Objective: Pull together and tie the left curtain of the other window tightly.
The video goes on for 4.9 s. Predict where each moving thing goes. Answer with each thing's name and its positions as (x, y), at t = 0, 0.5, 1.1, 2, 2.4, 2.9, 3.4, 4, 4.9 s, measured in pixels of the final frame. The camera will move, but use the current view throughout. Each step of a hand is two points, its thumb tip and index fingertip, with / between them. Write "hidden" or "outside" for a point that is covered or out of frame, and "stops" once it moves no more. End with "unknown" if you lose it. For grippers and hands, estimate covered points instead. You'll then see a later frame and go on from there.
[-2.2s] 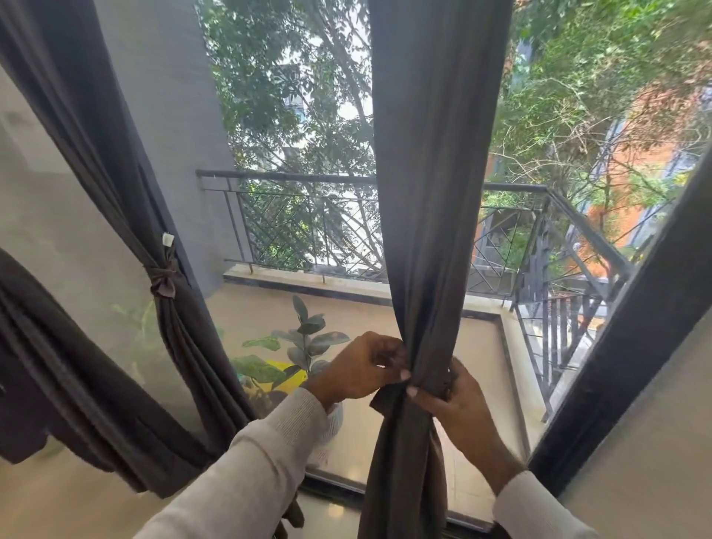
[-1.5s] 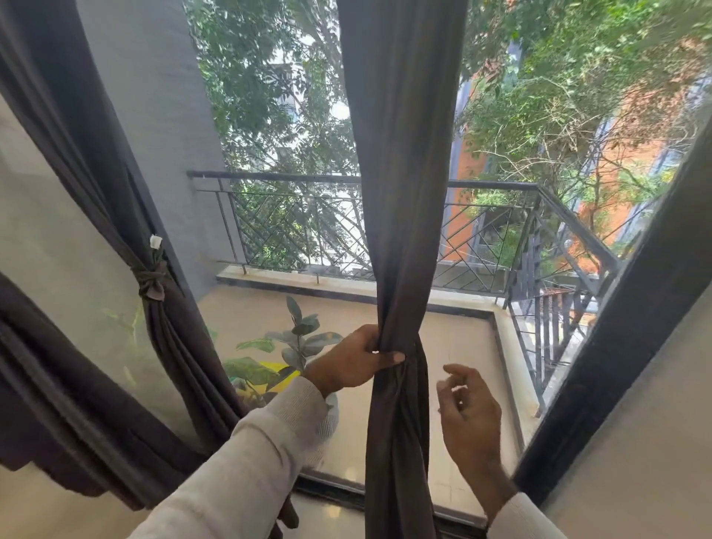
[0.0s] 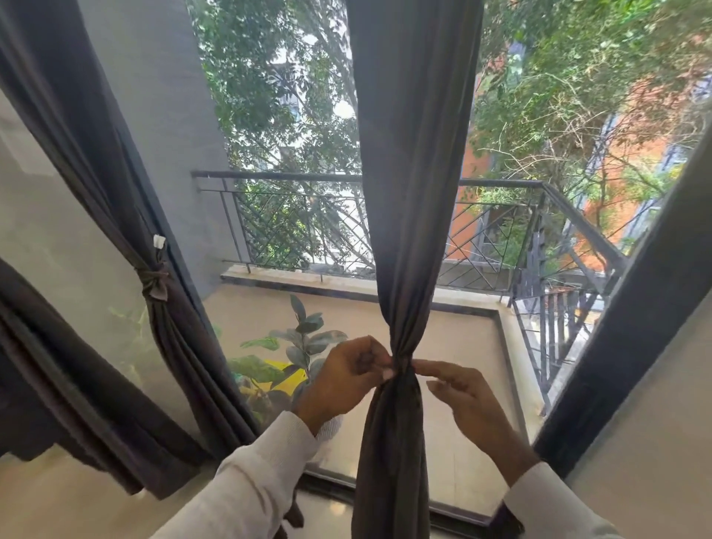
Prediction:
dark charcoal curtain: (408, 256) (409, 264) (405, 254) (427, 254) (422, 258) (425, 263) (421, 262) (429, 261) (421, 279)
left hand: (394, 368)/(391, 362) (404, 382)/(411, 373) (412, 324)/(407, 327) (424, 360)/(410, 337) (417, 360)/(426, 341) (425, 393)/(410, 373) (421, 378)/(408, 363) (433, 394)/(419, 375) (402, 437)/(386, 408)
right hand: (435, 380)/(416, 366) (422, 376)/(415, 363) (429, 365)/(427, 353) (435, 341)/(440, 355) (428, 362)/(455, 358) (432, 349)/(430, 358) (425, 346)/(423, 355) (428, 347)/(428, 350) (437, 364)/(445, 354)

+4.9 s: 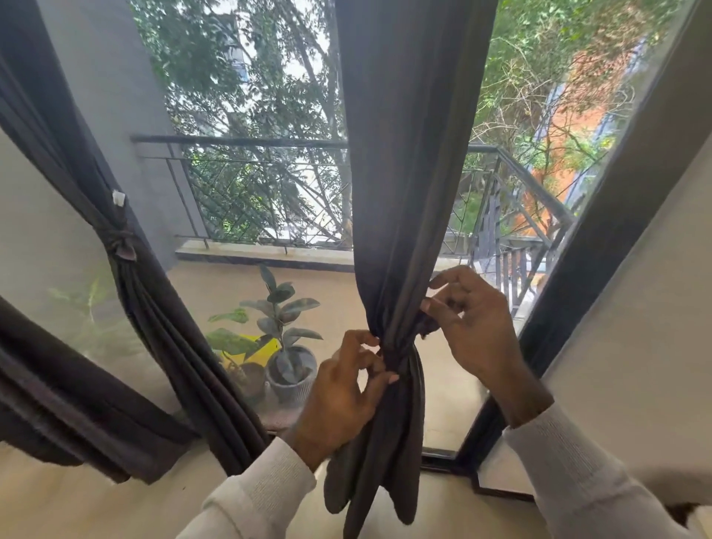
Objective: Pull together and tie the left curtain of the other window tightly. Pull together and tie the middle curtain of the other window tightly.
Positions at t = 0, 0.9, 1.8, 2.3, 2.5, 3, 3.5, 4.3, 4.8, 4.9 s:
dark charcoal curtain: (403, 228) (369, 229) hidden hidden hidden hidden hidden hidden hidden hidden
left hand: (394, 371)/(378, 346) (500, 408)/(488, 402) outside outside outside outside unknown
right hand: (424, 302)/(432, 292) (542, 406)/(550, 409) outside outside outside outside unknown

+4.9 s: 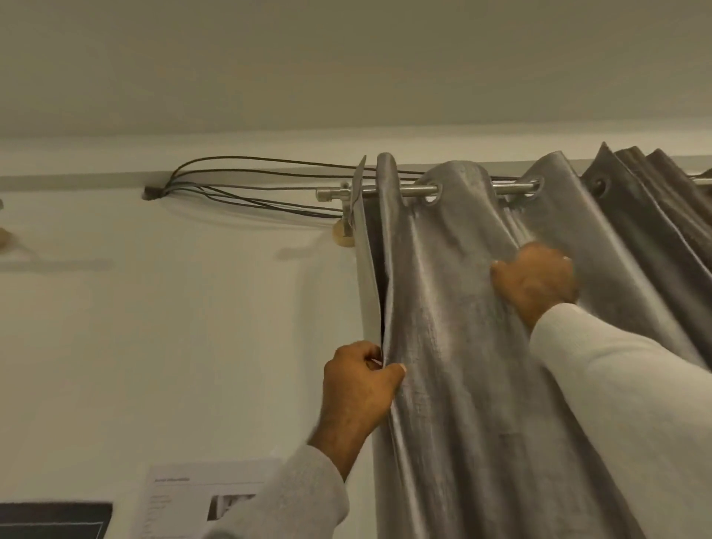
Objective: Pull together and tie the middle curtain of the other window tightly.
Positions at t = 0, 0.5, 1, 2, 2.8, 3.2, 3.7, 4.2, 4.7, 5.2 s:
silver-grey curtain: (484, 356) (467, 350) (461, 340) (488, 339) (418, 332) (443, 342) (454, 379) (438, 363) (446, 437) outside
left hand: (402, 361)/(388, 354) (392, 367)/(376, 385) (411, 368)/(396, 380) (429, 362)/(408, 364) (403, 364)/(398, 376) (424, 367)/(407, 369) (423, 379)/(404, 345) (438, 372)/(431, 387) (455, 443)/(420, 419) outside
right hand: (505, 267)/(534, 260) (401, 271)/(415, 271) (404, 260)/(407, 267) (408, 281)/(401, 285) (402, 267)/(400, 271) (414, 273)/(405, 271) (460, 297)/(467, 301) (422, 296)/(423, 297) (461, 340)/(438, 339) outside

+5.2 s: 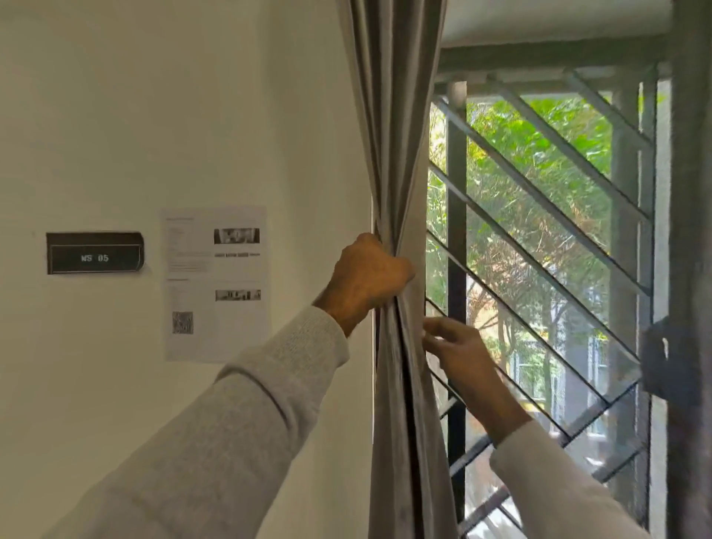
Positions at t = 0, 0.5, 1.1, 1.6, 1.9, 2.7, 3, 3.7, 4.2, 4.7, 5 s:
silver-grey curtain: (400, 272) (400, 313) (401, 371) (400, 415) (405, 437) (397, 453) (399, 459) (405, 459) (395, 468) (414, 480) (405, 489)
left hand: (420, 265)/(391, 258) (402, 336)/(402, 322) (400, 402)/(381, 410) (394, 417)/(384, 437) (438, 491)/(408, 483) outside/(388, 527) outside/(392, 534) outside/(405, 515) (403, 538)/(390, 520) outside outside
right hand: (418, 334)/(413, 327) (396, 382)/(388, 374) (418, 455)/(417, 458) outside/(399, 511) outside/(407, 514) outside outside outside outside outside outside

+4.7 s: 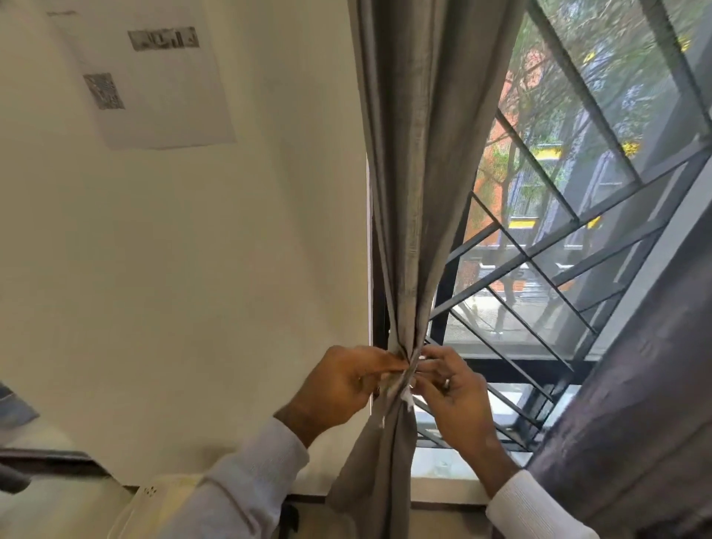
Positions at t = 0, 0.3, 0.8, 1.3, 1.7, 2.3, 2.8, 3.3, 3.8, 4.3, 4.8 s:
silver-grey curtain: (412, 261) (402, 270) (389, 267) (396, 263) (417, 275) (394, 276) (377, 275) (392, 289) (428, 321) (445, 339) (432, 337)
left hand: (388, 367)/(405, 357) (409, 387)/(411, 379) (410, 348)/(409, 347) (426, 334)/(418, 336) (432, 362)/(437, 347) (407, 344)/(393, 337) (393, 374)/(390, 357) (391, 375)/(378, 373) (421, 411)/(426, 408) (434, 419)/(435, 406) (413, 419)/(415, 414)
right hand: (413, 378)/(415, 355) (412, 384)/(406, 372) (427, 380)/(427, 359) (451, 393)/(449, 379) (454, 348)/(451, 355) (415, 377)/(419, 350) (408, 369)/(398, 356) (405, 395)/(392, 395) (448, 404)/(437, 393) (464, 376)/(457, 371) (446, 373)/(453, 381)

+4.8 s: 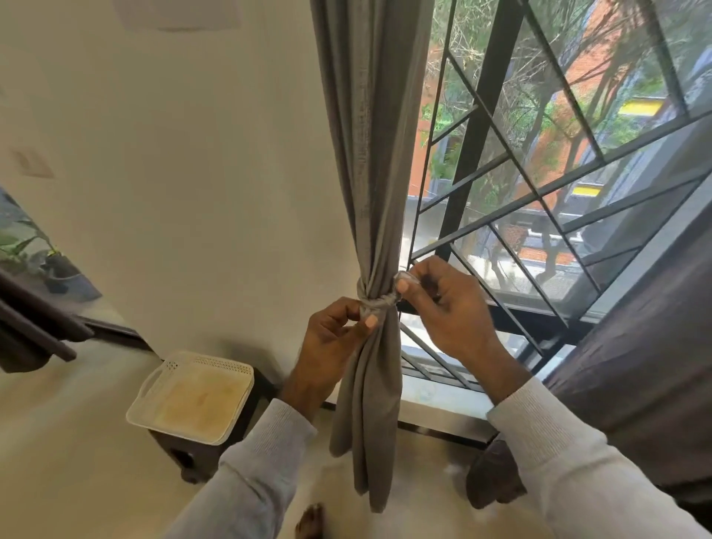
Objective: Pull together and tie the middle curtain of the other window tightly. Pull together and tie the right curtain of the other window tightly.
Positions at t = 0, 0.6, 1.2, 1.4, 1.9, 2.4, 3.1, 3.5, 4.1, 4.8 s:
silver-grey curtain: (378, 228) (370, 218) (366, 206) (371, 204) hidden hidden hidden hidden hidden hidden
left hand: (370, 317)/(374, 316) (360, 314)/(358, 315) (346, 295)/(347, 295) (348, 291)/(348, 291) (414, 300)/(402, 306) outside/(684, 263) unknown
right hand: (401, 277)/(408, 286) (401, 252)/(407, 265) (389, 237)/(392, 250) (389, 240)/(393, 253) (480, 270)/(497, 263) outside unknown

